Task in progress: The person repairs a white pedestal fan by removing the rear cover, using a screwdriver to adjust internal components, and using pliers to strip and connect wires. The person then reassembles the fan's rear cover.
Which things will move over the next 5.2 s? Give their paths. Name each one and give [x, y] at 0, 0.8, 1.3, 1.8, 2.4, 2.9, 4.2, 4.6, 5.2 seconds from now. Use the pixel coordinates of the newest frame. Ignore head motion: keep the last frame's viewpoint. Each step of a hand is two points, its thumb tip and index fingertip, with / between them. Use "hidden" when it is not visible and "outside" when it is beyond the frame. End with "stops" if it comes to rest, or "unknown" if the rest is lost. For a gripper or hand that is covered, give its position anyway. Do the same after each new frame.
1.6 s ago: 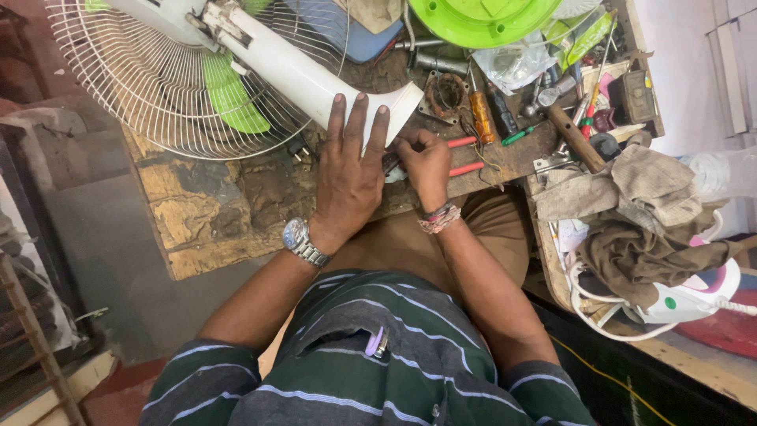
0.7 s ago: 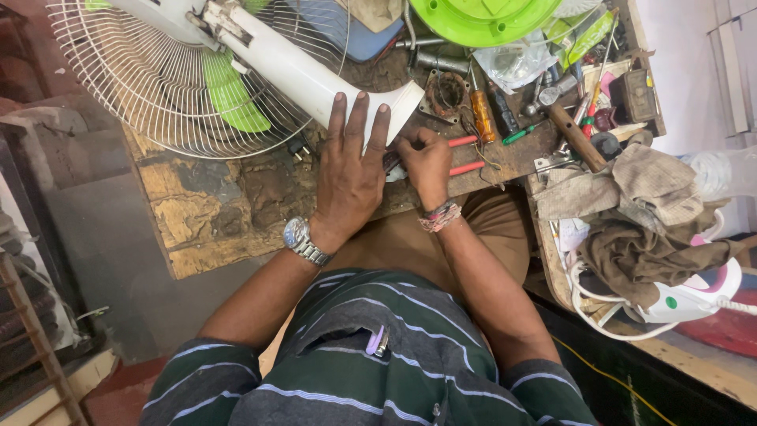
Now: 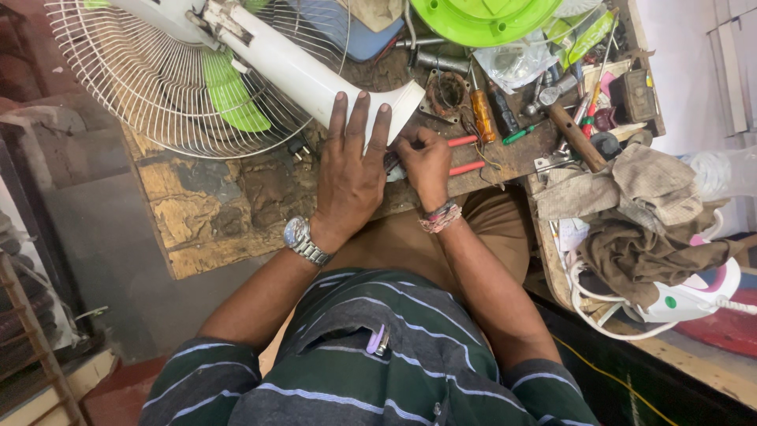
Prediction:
right hand: [400, 138]/[402, 134] [398, 129]/[399, 118] [405, 135]/[408, 126] [393, 136]/[405, 121] [400, 130]/[398, 125] [397, 144]/[400, 132] [398, 133]/[405, 139] [404, 135]/[405, 130] [402, 135]/[404, 128]

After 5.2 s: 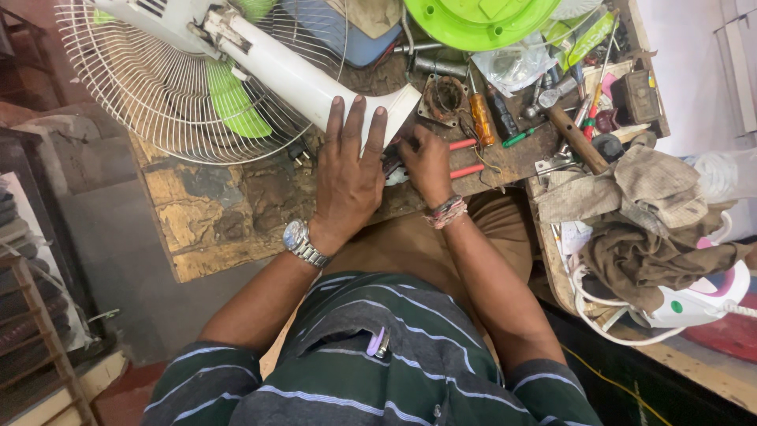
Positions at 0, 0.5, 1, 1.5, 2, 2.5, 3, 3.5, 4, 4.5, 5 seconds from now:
left hand: [372, 159]/[380, 109] [371, 158]/[382, 111] [370, 158]/[380, 111] [370, 161]/[381, 111] [371, 158]/[380, 110] [370, 159]/[380, 111] [416, 211]/[403, 165] [418, 178]/[392, 153] [423, 177]/[382, 144] [416, 179]/[389, 134] [409, 172]/[400, 150]
right hand: [400, 139]/[401, 132] [400, 137]/[406, 132] [400, 132]/[407, 124] [401, 149]/[402, 141] [399, 137]/[409, 127] [393, 137]/[397, 129] [395, 143]/[395, 130] [405, 131]/[402, 121] [398, 138]/[395, 131] [402, 129]/[402, 120] [404, 130]/[414, 124]

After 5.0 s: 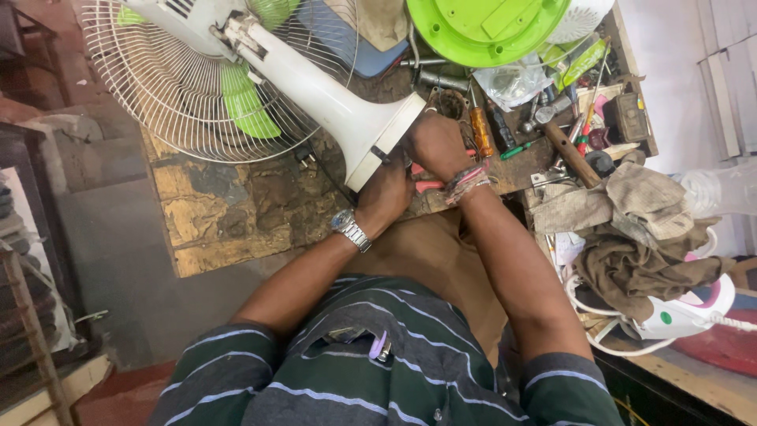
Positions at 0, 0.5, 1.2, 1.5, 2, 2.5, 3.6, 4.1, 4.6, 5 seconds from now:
left hand: [409, 179]/[402, 157] [413, 170]/[402, 172] [426, 184]/[414, 138] [395, 174]/[390, 140] [389, 156]/[395, 107] stops
right hand: [405, 138]/[416, 133] [408, 138]/[408, 130] [406, 143]/[409, 136] [406, 135]/[400, 139] [406, 150]/[401, 137] [399, 131]/[409, 123] [404, 142]/[411, 137] stops

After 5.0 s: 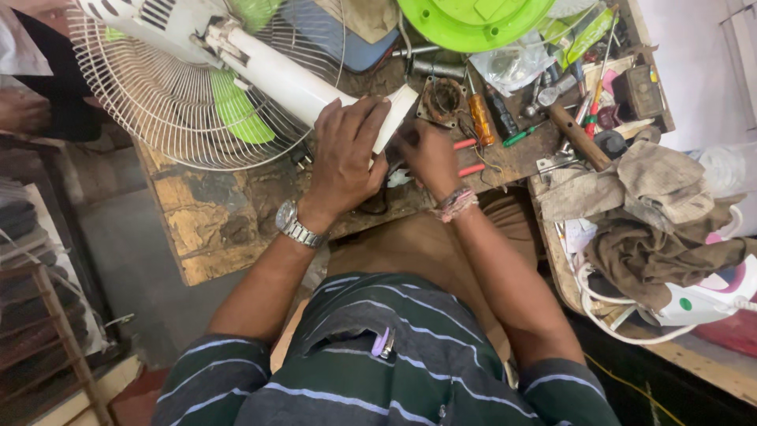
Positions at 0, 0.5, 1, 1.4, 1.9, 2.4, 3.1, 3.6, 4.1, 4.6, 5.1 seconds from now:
white fan with green blades: [258, 65] [268, 68] [268, 68] [272, 57] [261, 45] [246, 30] stops
push-button switch block: hidden [380, 189] [380, 189] [380, 189] [380, 189] [380, 189] [338, 175] [328, 199] [338, 197] [375, 171] [386, 186]
left hand: [379, 153]/[384, 102] [223, 133]/[225, 81] [269, 95]/[234, 84] [315, 52]/[224, 37] [280, 39]/outside [312, 153]/[284, 131] [354, 190]/[342, 172] [314, 233]/[320, 199] [333, 202]/[330, 194] [353, 202]/[345, 176] [352, 182]/[358, 181]
right hand: [401, 140]/[407, 131] [528, 148]/[482, 129] [458, 173]/[465, 156] [429, 183]/[444, 157] [434, 191]/[438, 170] [436, 186]/[434, 172] [436, 179]/[437, 163] [434, 180]/[436, 164] [355, 224]/[353, 191] [385, 175]/[392, 156] [401, 190]/[397, 173]

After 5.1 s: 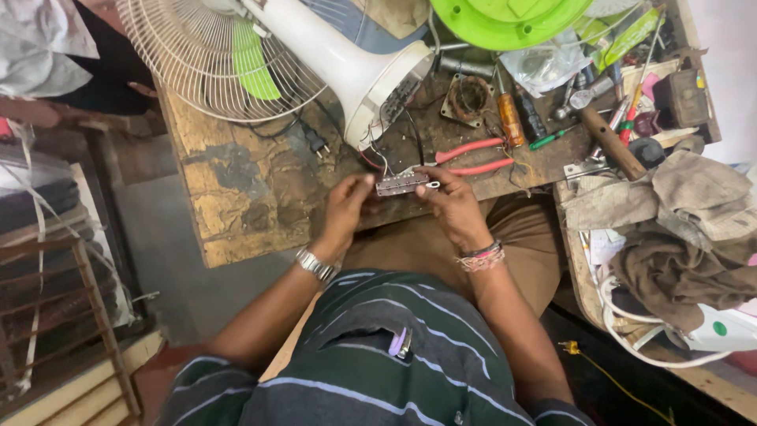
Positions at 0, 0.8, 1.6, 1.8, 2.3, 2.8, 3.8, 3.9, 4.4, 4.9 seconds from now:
red-handled pliers: [452, 163] [452, 163] [452, 163] [452, 163] [452, 163] [452, 163] [449, 165] [449, 167] [472, 146] [489, 156]
push-button switch block: [403, 183] [403, 182] [361, 201] [358, 205] [362, 206] [341, 172] stops
left hand: [369, 178]/[376, 178] [382, 175]/[387, 172] [342, 175]/[349, 175] [345, 178]/[351, 179] [349, 179]/[354, 179] [374, 192]/[378, 171] [402, 144]/[402, 138] [405, 145]/[403, 138] [407, 146]/[407, 138] [407, 139]/[407, 133]
right hand: [419, 189]/[416, 172] [418, 188]/[415, 170] [431, 171]/[439, 145] [408, 169]/[408, 149] [396, 155]/[392, 146] [405, 167]/[406, 156] [471, 183]/[471, 168] [469, 190]/[473, 170] [493, 162]/[503, 163] [490, 216]/[489, 186]

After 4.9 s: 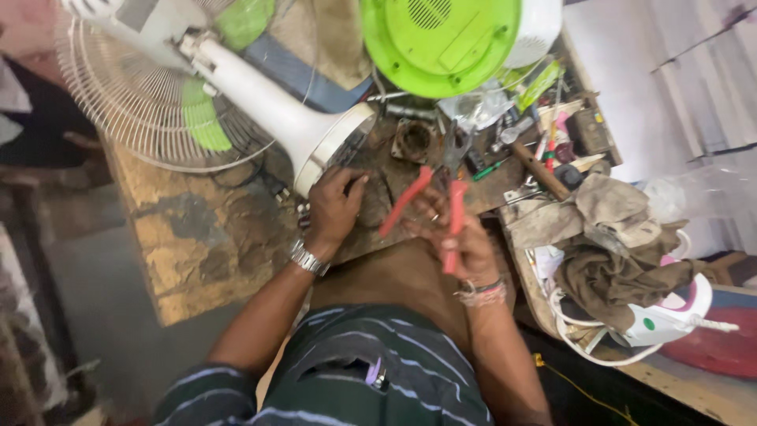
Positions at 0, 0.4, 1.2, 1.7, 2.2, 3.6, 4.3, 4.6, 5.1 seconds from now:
red-handled pliers: [438, 189] [387, 210] [473, 205] [384, 213] [385, 210] [382, 199] [430, 203] [423, 195] [423, 189]
left hand: [364, 178]/[363, 172] [364, 183]/[365, 168] [365, 182]/[369, 173] [368, 183]/[368, 171] [366, 183]/[366, 175] [358, 175]/[355, 173] [359, 176]/[359, 169] [361, 235]/[372, 216] [316, 224]/[299, 194]
right hand: [445, 242]/[441, 216] [386, 257]/[382, 236] [440, 236]/[448, 214] [375, 247]/[383, 215] [374, 237]/[382, 227] [377, 224]/[382, 204] [418, 229]/[427, 219] [431, 224]/[430, 196] [374, 237]/[369, 217]

